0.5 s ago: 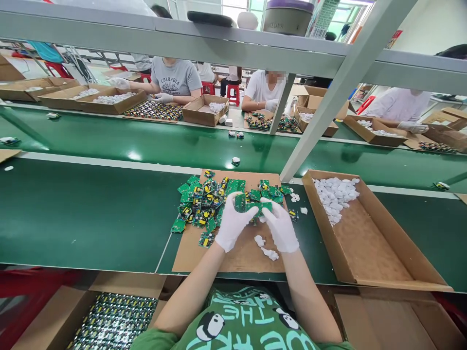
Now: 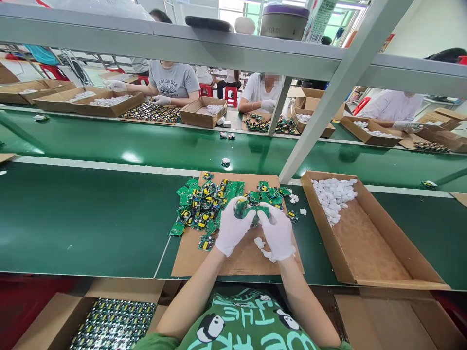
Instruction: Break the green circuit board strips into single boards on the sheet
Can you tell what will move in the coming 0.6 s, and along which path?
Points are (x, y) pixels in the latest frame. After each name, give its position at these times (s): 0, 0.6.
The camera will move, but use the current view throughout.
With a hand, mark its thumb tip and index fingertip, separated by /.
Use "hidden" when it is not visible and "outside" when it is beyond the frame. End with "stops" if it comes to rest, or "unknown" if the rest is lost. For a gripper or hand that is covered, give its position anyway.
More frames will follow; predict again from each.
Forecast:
short green circuit board strip: (252, 209) (240, 198)
left hand: (251, 212)/(246, 201) (247, 194)/(242, 190)
right hand: (262, 210)/(260, 205) (261, 206)/(259, 191)

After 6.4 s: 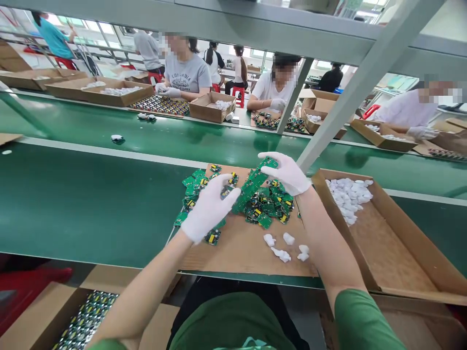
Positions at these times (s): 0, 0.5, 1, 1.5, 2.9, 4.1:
long green circuit board strip: (253, 185) (258, 186) (243, 190) (229, 186) (245, 189) (247, 194)
left hand: (238, 191)/(233, 178) (248, 191)/(239, 195) (244, 187)/(233, 198) (234, 178)/(224, 190) (242, 195)/(248, 179) (229, 183)/(233, 175)
right hand: (261, 169)/(259, 157) (277, 180)/(278, 171) (278, 180)/(280, 169) (251, 173)/(248, 166) (249, 188)/(246, 179) (247, 169)/(248, 169)

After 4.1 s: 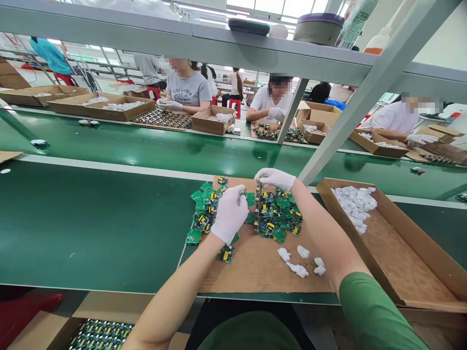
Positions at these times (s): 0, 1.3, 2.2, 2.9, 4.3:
long green circuit board strip: (258, 206) (243, 202) (246, 214) (251, 199) hidden
left hand: (241, 196)/(244, 188) (252, 194)/(250, 202) (251, 191)/(257, 194) (257, 203)/(258, 197) (237, 256)/(236, 236)
right hand: (256, 181)/(257, 180) (265, 189)/(262, 181) (256, 196)/(249, 190) (265, 191)/(262, 179) (276, 223)/(269, 207)

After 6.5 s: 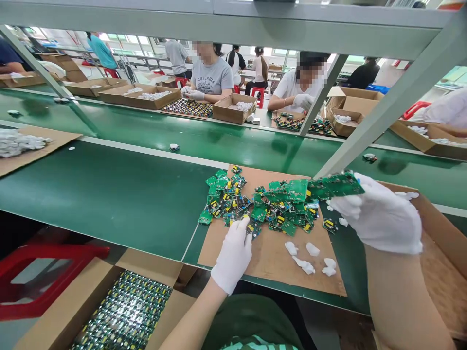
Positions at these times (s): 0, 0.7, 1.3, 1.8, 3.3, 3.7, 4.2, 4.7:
long green circuit board strip: hidden (261, 226) (251, 223) (255, 222) (253, 219) (244, 226) (258, 232) (254, 198)
left hand: (245, 234)/(247, 219) (249, 247)/(249, 253) (248, 224)/(246, 238) (255, 221)/(253, 236) (249, 225)/(251, 225) (248, 231)/(249, 219) (258, 238)/(259, 234) (256, 200)/(258, 194)

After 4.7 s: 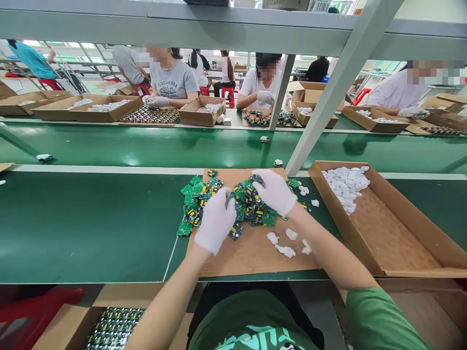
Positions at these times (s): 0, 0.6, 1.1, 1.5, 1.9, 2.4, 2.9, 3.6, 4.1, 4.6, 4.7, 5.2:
small green circuit board: hidden hidden hidden hidden hidden hidden (208, 229) (242, 248) (242, 244) (251, 244) (252, 246) (257, 242)
small white plastic piece: hidden hidden hidden hidden hidden hidden hidden hidden (283, 242) (280, 244) (281, 243) (266, 245)
left hand: (232, 200)/(233, 194) (251, 242)/(246, 208) (251, 211)/(248, 192) (247, 206)/(239, 187) (206, 220)/(197, 203) (204, 197)/(209, 184) (210, 227)/(208, 215) (237, 243)/(243, 231) (239, 236)/(241, 226) (247, 239)/(253, 229) (247, 239)/(254, 229) (247, 244)/(252, 228)
right hand: (253, 185)/(250, 176) (276, 176)/(276, 171) (258, 172)/(256, 173) (247, 172)/(252, 165) (244, 169)/(252, 167) (259, 176)/(260, 168) (292, 196)/(284, 182) (276, 239)/(269, 238) (283, 248)/(274, 233) (288, 248)/(283, 237) (287, 253)/(287, 245) (264, 256)/(264, 246)

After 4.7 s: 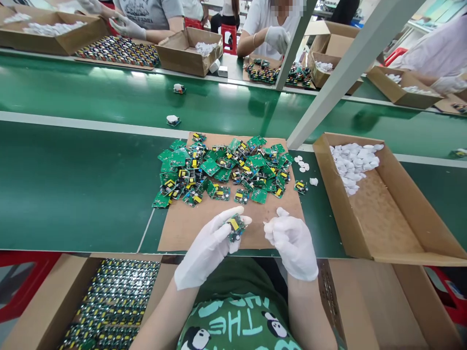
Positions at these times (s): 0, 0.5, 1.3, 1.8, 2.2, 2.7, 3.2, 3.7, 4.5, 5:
small green circuit board: (236, 227) (241, 224) (240, 236) (242, 235) (241, 236) (232, 249) (245, 266) (248, 281) (255, 290) (246, 280)
small white plastic piece: (270, 228) (251, 229) (250, 236) (251, 233) (248, 231) (239, 253) (240, 264) (242, 272) (247, 288) hidden
left hand: (230, 221)/(240, 209) (230, 225)/(239, 207) (235, 245)/(233, 221) (240, 245)/(238, 219) (239, 246)/(235, 226) (230, 243)/(245, 233) (245, 251)/(254, 259) (244, 270)/(261, 268) (249, 274)/(261, 289) (258, 281)/(264, 287)
right hand: (275, 241)/(276, 230) (247, 241)/(250, 230) (252, 239)/(249, 229) (256, 236)/(253, 227) (251, 233)/(252, 225) (243, 258)/(237, 254) (244, 284)/(243, 256) (247, 293)/(243, 271) (251, 306)/(243, 279) (246, 301)/(236, 260)

